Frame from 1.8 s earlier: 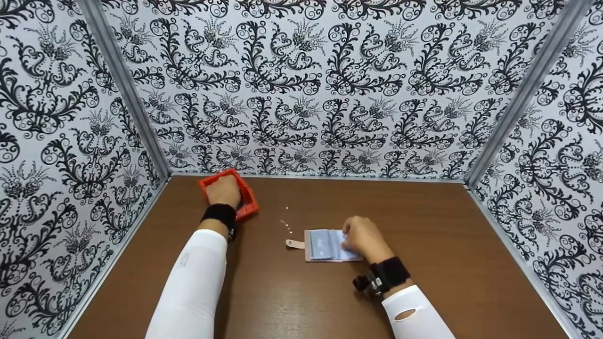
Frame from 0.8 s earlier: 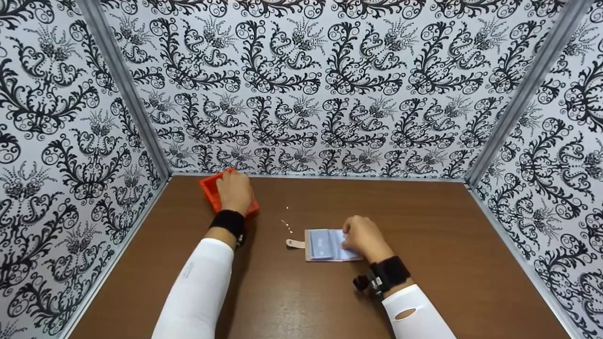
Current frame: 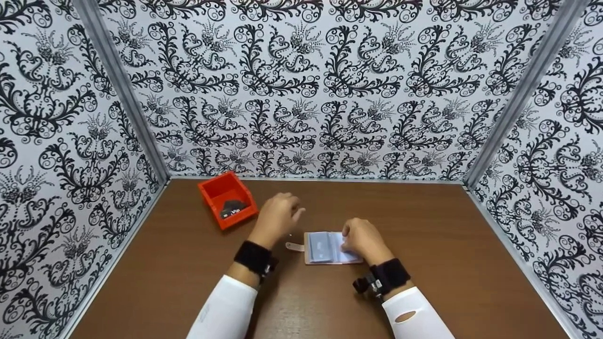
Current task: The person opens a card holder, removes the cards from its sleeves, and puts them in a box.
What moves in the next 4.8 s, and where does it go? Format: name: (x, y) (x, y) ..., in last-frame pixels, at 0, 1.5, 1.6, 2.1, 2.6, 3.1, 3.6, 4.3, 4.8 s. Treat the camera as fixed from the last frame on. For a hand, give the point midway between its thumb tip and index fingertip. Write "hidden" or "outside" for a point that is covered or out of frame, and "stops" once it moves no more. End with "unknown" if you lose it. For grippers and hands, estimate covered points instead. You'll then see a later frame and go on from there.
left hand: (304, 212) (312, 254) stops
right hand: (346, 247) (348, 246) (348, 246) (332, 245) (325, 261) (327, 255) (341, 246) (358, 248) (360, 253)

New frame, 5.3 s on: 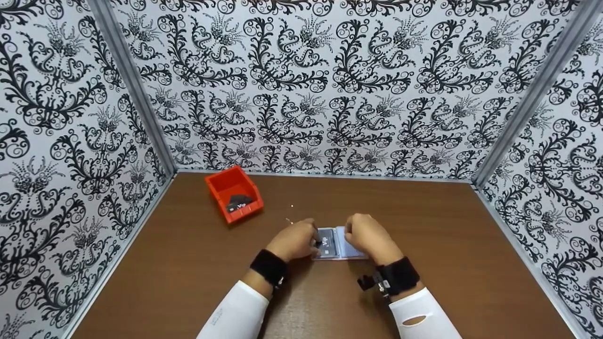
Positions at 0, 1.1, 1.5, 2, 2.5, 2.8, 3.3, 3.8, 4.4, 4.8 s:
black VIP card: (326, 242) (328, 242) (330, 242) (330, 242) (330, 242) (331, 242) (332, 241) (346, 237) (337, 216) (332, 215)
left hand: (320, 253) (322, 252) (323, 250) (323, 250) (321, 251) (321, 251) (321, 251) (320, 252) (323, 213) (329, 212)
right hand: (350, 240) (340, 237) (340, 238) (339, 237) (338, 238) (337, 241) (340, 242) (351, 235) (345, 217) (340, 217)

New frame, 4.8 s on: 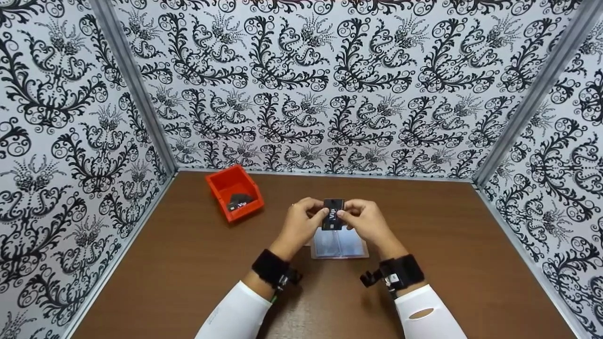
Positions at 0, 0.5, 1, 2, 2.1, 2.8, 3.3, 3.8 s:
black VIP card: (333, 214) (331, 214) (309, 203) (247, 178) (245, 180) hidden hidden hidden
left hand: (329, 211) (328, 216) (306, 205) (241, 186) (241, 186) (243, 191) (247, 191) (288, 186)
right hand: (340, 216) (339, 216) (344, 228) (350, 238) stops

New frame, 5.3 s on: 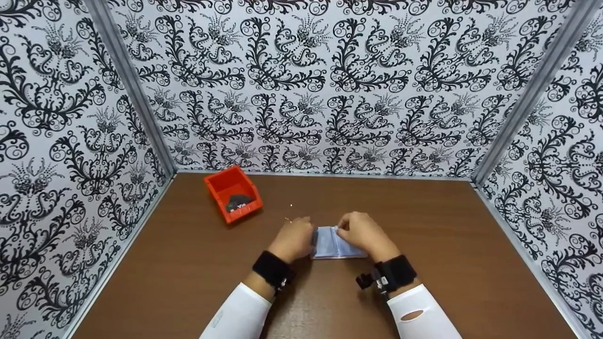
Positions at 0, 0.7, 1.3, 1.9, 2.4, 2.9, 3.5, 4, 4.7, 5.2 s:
right hand: (340, 234) (336, 242) (335, 241) (329, 248) (335, 241) (346, 234) (357, 234) (361, 243) (337, 238) (341, 241)

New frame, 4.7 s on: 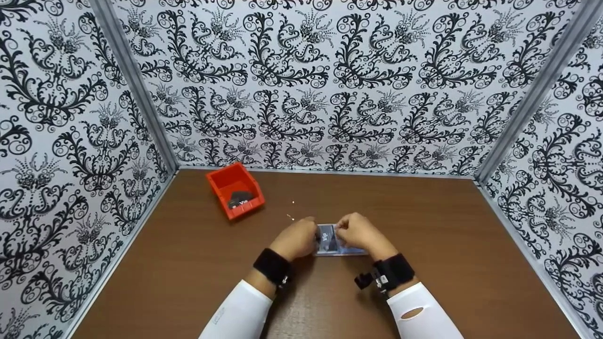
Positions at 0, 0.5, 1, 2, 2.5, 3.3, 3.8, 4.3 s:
black VIP card: (327, 237) (328, 238) (330, 237) (340, 237) (345, 223) (333, 210) (327, 206) (306, 193)
left hand: (316, 248) (319, 249) (324, 249) (323, 249) (321, 237) (329, 211) (324, 208) (301, 195)
right hand: (339, 235) (343, 239) (341, 239) (343, 233) (353, 220) (342, 210) (341, 208) (347, 224)

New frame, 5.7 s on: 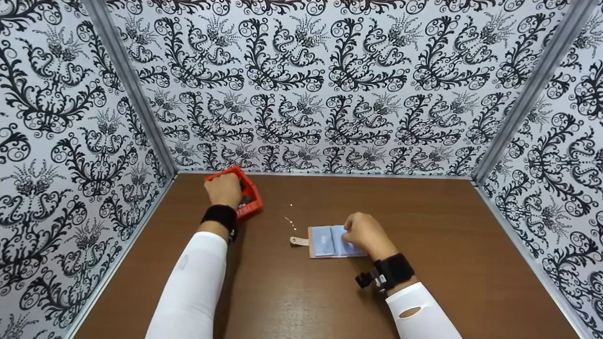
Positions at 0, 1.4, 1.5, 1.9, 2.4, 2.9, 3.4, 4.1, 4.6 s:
pink card holder with clear sleeves: (336, 241) (336, 241) (336, 241) (336, 241) (336, 241) (334, 241) (324, 242) stops
left hand: (238, 189) (239, 186) (243, 185) (280, 191) (307, 225) (315, 245) stops
right hand: (348, 237) (348, 237) (348, 237) (347, 236) (346, 236) (344, 235) (322, 245) (321, 250) (329, 251)

